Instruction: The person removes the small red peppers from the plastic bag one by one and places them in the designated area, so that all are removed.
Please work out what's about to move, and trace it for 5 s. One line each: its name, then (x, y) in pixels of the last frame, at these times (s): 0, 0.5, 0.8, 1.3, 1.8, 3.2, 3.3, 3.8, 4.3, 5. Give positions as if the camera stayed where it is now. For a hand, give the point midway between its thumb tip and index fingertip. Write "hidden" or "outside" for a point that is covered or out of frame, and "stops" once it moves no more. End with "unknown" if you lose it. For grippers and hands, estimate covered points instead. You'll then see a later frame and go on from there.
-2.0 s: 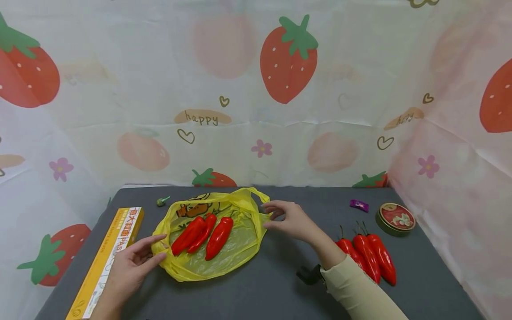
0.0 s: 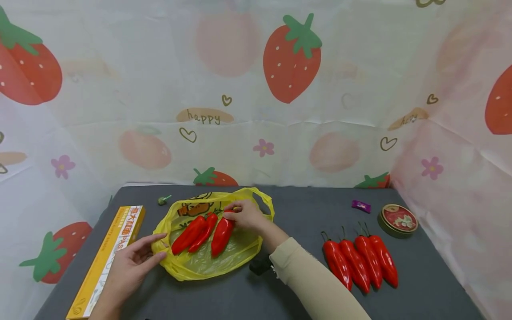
small red pepper: (222, 234) (243, 222) (257, 222) (275, 228) (286, 231) (323, 265) (322, 265) (318, 260) stops
right hand: (223, 210) (240, 198) (246, 200) (261, 203) (273, 211) (307, 245) (307, 246) (306, 237) (285, 213) (252, 205)

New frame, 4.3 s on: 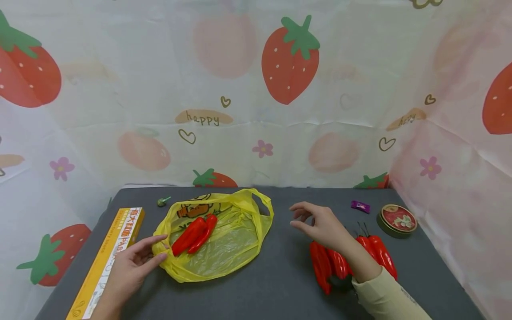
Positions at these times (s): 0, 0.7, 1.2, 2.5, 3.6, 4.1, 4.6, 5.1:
small red pepper: (188, 236) (188, 236) (188, 236) (183, 235) (205, 226) (227, 222) (243, 226) (268, 234)
right hand: (285, 214) (251, 206) (227, 202) (187, 217) (206, 201) (222, 196) (237, 203) (260, 213)

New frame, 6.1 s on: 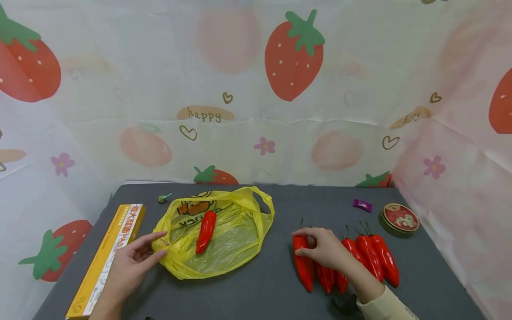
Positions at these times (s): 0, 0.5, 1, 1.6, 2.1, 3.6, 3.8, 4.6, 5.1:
small red pepper: (206, 231) (206, 231) (206, 231) (206, 231) (206, 231) (203, 236) (200, 238) (225, 228) (247, 222)
right hand: (288, 238) (292, 243) (291, 234) (261, 218) (231, 206) (198, 219) (196, 220) (216, 206) (237, 202)

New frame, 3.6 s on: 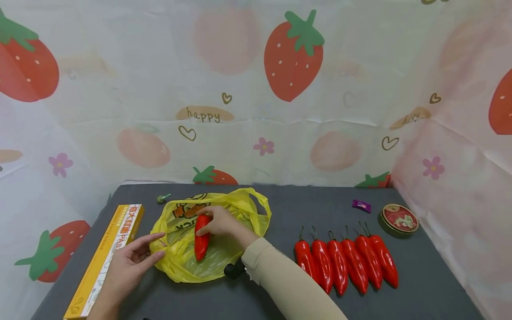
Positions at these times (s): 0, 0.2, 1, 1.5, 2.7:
small red pepper: (202, 237) (199, 239) (224, 229) (246, 223) (289, 261)
right hand: (197, 219) (195, 221) (215, 206) (236, 202) (276, 238)

